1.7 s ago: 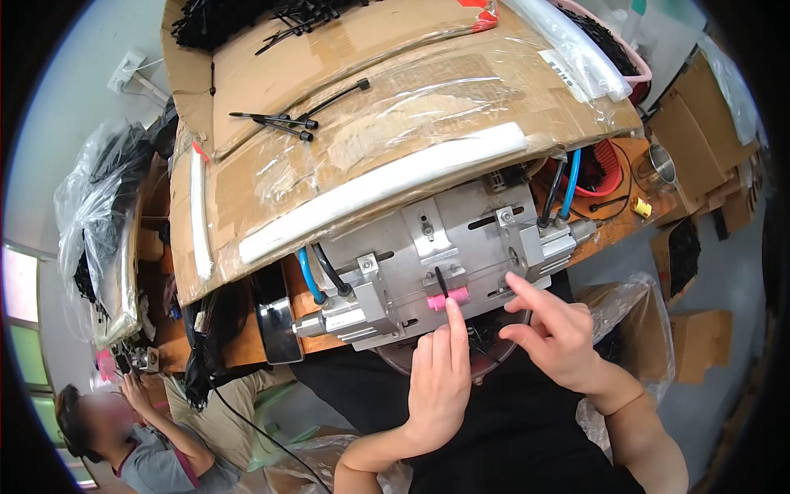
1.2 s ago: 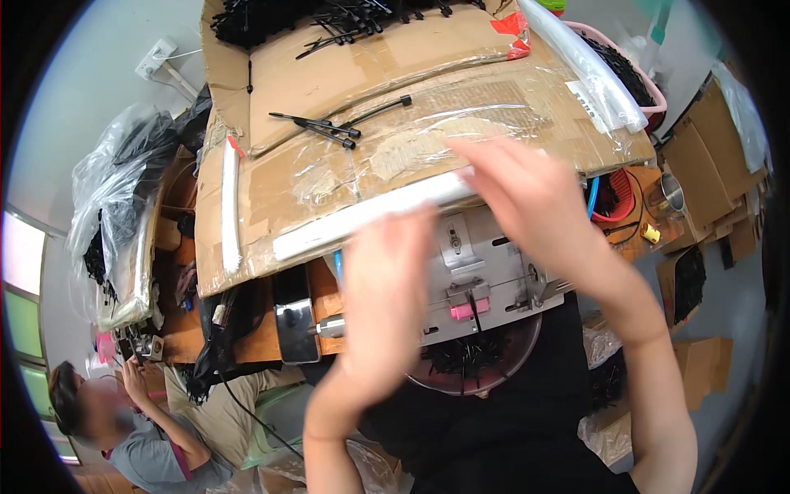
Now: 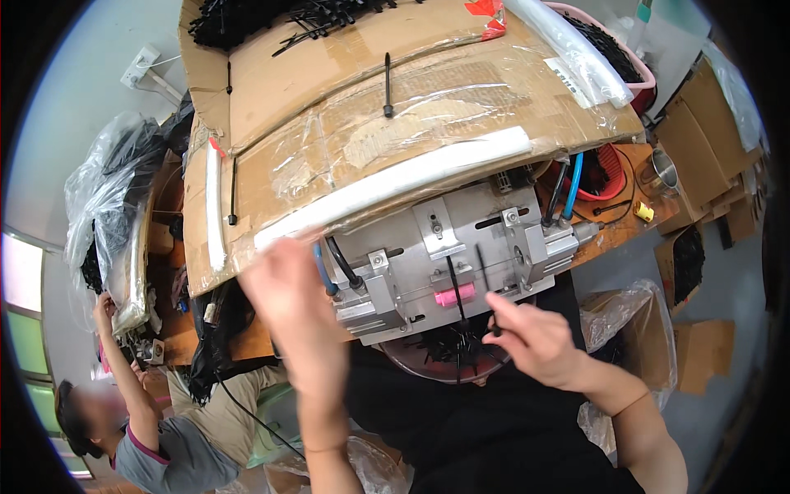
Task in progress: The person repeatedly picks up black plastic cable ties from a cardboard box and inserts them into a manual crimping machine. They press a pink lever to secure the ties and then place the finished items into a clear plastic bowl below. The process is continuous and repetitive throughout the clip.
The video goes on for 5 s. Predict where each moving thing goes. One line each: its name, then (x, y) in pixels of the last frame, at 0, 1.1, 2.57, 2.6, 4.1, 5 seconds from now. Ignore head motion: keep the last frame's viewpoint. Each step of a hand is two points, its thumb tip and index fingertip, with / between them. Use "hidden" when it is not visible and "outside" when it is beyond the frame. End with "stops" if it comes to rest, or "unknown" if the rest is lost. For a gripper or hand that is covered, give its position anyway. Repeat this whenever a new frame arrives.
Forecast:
black cable tie: (388, 84) (487, 138) hidden hidden hidden hidden
black cable tie: (233, 191) (453, 271) hidden hidden hidden hidden
bunch of black cable ties: hidden hidden (360, 19) (358, 19) (344, 51) (368, 77)
left hand: (311, 272)/(308, 242) (467, 334)/(463, 289) outside/(297, 16) outside/(296, 13) (328, 19)/(328, 31) (360, 185)/(357, 171)
right hand: (488, 336)/(490, 294) (489, 219)/(484, 199) outside outside (301, 3)/(325, 23) (455, 39)/(475, 46)

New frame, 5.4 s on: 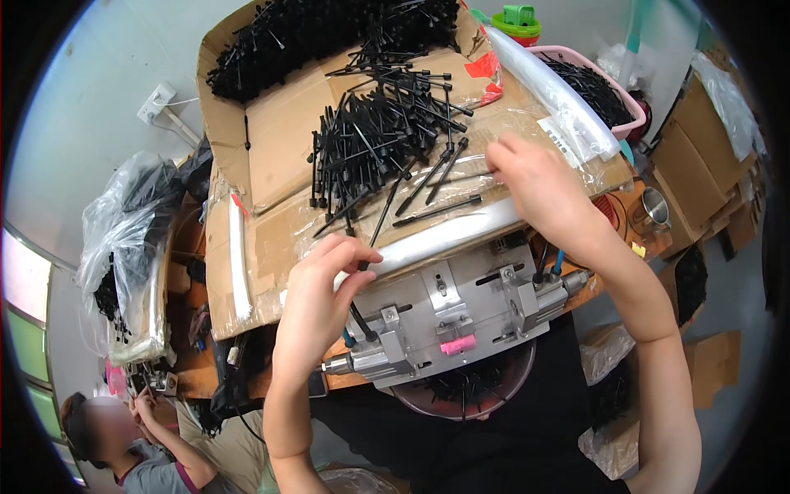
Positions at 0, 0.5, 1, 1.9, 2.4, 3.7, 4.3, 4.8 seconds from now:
black cable tie: (438, 210) (438, 210) (438, 210) (432, 208) (500, 236) hidden hidden hidden
black cable tie: (475, 175) (532, 157) (537, 229) hidden hidden hidden hidden hidden
black cable tie: (383, 220) (458, 334) (452, 325) hidden hidden hidden hidden hidden
black cable tie: (343, 212) (343, 212) (343, 212) (445, 339) (452, 328) hidden hidden hidden
black cable tie: hidden (343, 219) (343, 219) (343, 219) (343, 219) (323, 241) (332, 241) (456, 323)
black cable tie: hidden (413, 190) (413, 190) (413, 190) (413, 190) (428, 201) (516, 152) (550, 214)
left hand: (366, 279)/(371, 260) (473, 384)/(462, 349) (469, 376)/(461, 337) (460, 393)/(461, 356) (460, 391)/(458, 342) (334, 284)/(335, 267) (362, 317)/(341, 264) (471, 377)/(464, 339)
right hand: (509, 174)/(500, 166) (592, 145)/(555, 139) (533, 320)/(539, 283) (462, 195)/(454, 178) (509, 301)/(504, 274) (467, 182)/(462, 175) (519, 157)/(503, 139) (570, 254)/(562, 227)

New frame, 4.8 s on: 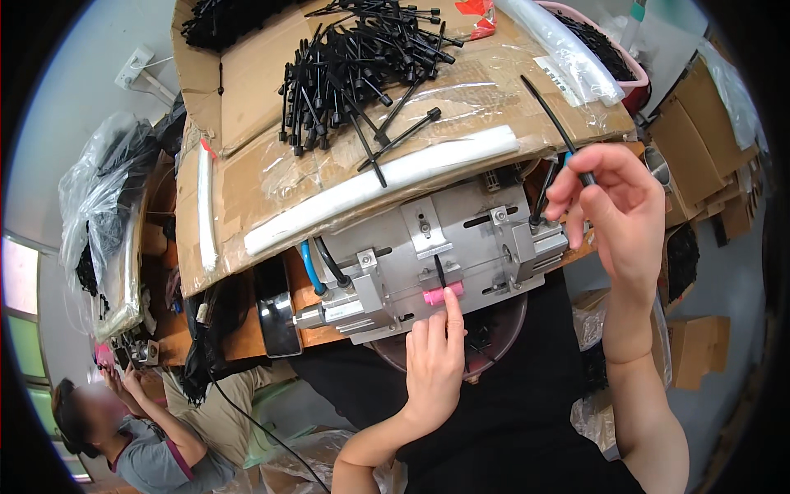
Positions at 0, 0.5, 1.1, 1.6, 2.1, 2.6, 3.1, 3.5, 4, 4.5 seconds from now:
black cable tie: (439, 272) (447, 303) hidden hidden hidden hidden hidden hidden hidden hidden
black cable tie: (553, 123) (461, 285) (440, 327) hidden hidden hidden hidden hidden hidden hidden
black cable tie: (400, 140) (400, 140) (400, 140) (400, 140) (400, 140) (400, 140) (400, 140) (392, 147) (314, 168) (440, 273)
black cable tie: (368, 151) (368, 151) (368, 151) (381, 111) (413, 28) (464, 273) (447, 288) hidden hidden hidden
black cable tie: hidden hidden hidden (285, 182) (441, 268) (443, 290) hidden hidden hidden hidden
black cable tie: hidden hidden hidden hidden hidden hidden hidden hidden (444, 13) (548, 105)
left hand: (457, 334)/(449, 290) (429, 346)/(407, 299) (339, 144)/(353, 123) (276, 231)/(280, 210) (457, 332)/(450, 287) (443, 344)/(426, 295) (401, 276)/(395, 217) (386, 158)/(381, 146) (366, 211)/(346, 198) (461, 333)/(451, 289)
right hand: (574, 187)/(564, 156) (467, 339)/(462, 295) (470, 207)/(465, 193) (344, 157)/(344, 157) (491, 74)/(428, 50) (475, 334)/(473, 289) (467, 328)/(453, 286) (419, 69)/(407, 57) outside/(444, 8) (617, 158)/(581, 124)

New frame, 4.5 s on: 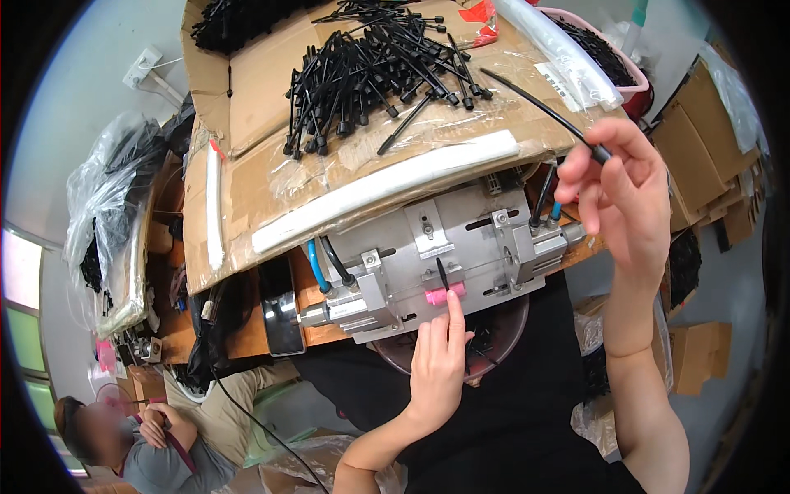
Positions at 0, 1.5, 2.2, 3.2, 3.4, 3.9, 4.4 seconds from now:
black cable tie: hidden (343, 169) (428, 283) hidden hidden hidden hidden
black cable tie: hidden (435, 113) (502, 96) (443, 283) (441, 288) (441, 288) hidden
black cable tie: hidden hidden (282, 199) (295, 190) (275, 207) (359, 243) (433, 275)
black cable tie: hidden hidden (370, 140) (370, 140) (370, 140) (414, 56) (526, 146)
left hand: (463, 335)/(453, 290) (337, 197)/(352, 177) (447, 346)/(436, 299) (258, 227)/(266, 219) (252, 243)/(258, 228) (407, 346)/(389, 293) (454, 338)/(448, 291)
right hand: (609, 160)/(575, 128) (452, 109)/(443, 104) (557, 116)/(523, 97) (456, 335)/(449, 294) (458, 323)/(450, 287) (431, 85)/(422, 78) (514, 254)/(518, 218)

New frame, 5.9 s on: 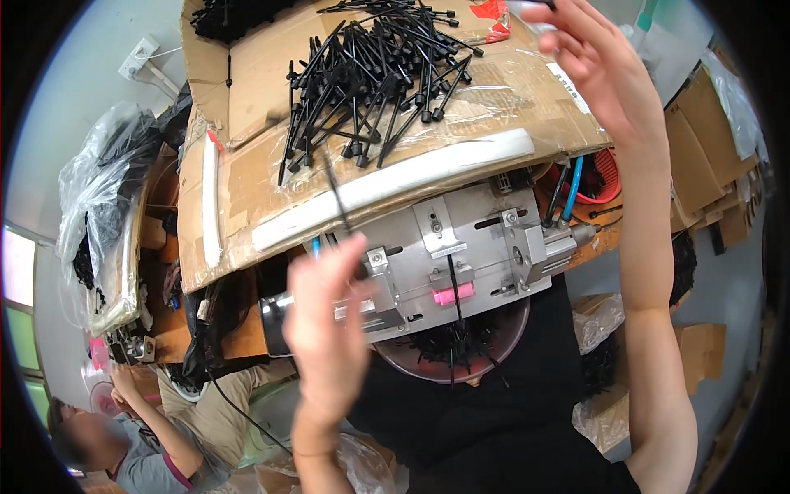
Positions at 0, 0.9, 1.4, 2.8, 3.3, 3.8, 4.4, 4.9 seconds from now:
black cable tie: (338, 198) (443, 276) hidden hidden hidden hidden hidden hidden
black cable tie: (537, 4) (531, 180) (448, 282) (457, 287) hidden hidden hidden hidden
black cable tie: hidden hidden hidden hidden (263, 75) (417, 276) (439, 274) hidden
black cable tie: hidden hidden hidden hidden (257, 103) (243, 225) (243, 225) (260, 198)
black cable tie: hidden hidden hidden hidden (404, 63) (528, 49) (532, 160) (448, 277)
left hand: (358, 285)/(356, 239) (452, 342)/(455, 292) (304, 207)/(316, 193) (386, 267)/(391, 226) (217, 79)/(242, 64) (427, 340)/(432, 301) (440, 346)/(448, 294) (290, 208)/(280, 205)
right hand: outside (530, 287)/(536, 251) (460, 338)/(453, 296) (471, 114)/(472, 104) (412, 68)/(410, 68) (590, 62)/(543, 47) (532, 274)/(541, 232) (458, 338)/(453, 297)

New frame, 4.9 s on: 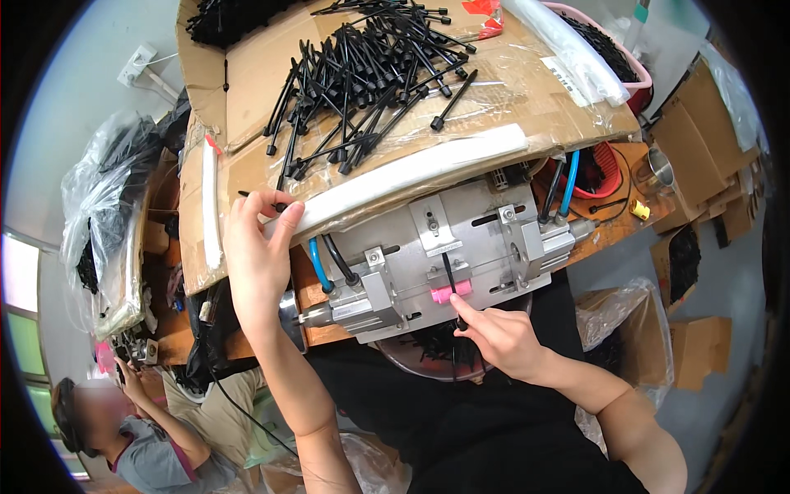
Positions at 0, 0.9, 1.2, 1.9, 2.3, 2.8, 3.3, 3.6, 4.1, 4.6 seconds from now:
black cable tie: (262, 199) (441, 262) hidden hidden hidden hidden hidden hidden hidden hidden
black cable tie: (454, 100) (497, 250) (450, 287) (452, 288) (452, 288) hidden hidden hidden hidden hidden
black cable tie: hidden (323, 156) (322, 152) (328, 171) (362, 248) (450, 270) (447, 263) hidden hidden hidden
black cable tie: hidden hidden hidden hidden hidden (607, 38) (521, 250) (449, 278) (453, 301) hidden
black cable tie: hidden hidden hidden hidden (332, 151) (332, 151) (332, 151) (334, 148) (413, 276) (445, 268)
black cable tie: hidden hidden hidden (400, 119) (423, 134) (423, 134) (423, 134) (423, 134) (423, 134) (552, 141)
left hand: (292, 208)/(282, 206) (445, 320)/(442, 271) (289, 177)/(294, 168) (303, 204)/(306, 172) (394, 312)/(364, 256) (465, 332)/(456, 292) (454, 324)/(448, 283) (307, 183)/(310, 177) (441, 345)/(423, 296) (458, 326)/(453, 280)
right hand: (460, 335)/(454, 295) (501, 300)/(497, 267) (467, 339)/(460, 304) (437, 75)/(434, 73) (483, 29)/(480, 25) (635, 79)/(610, 44) (523, 294)/(532, 266) (461, 338)/(455, 296) (481, 126)/(461, 109) (554, 206)/(551, 176)

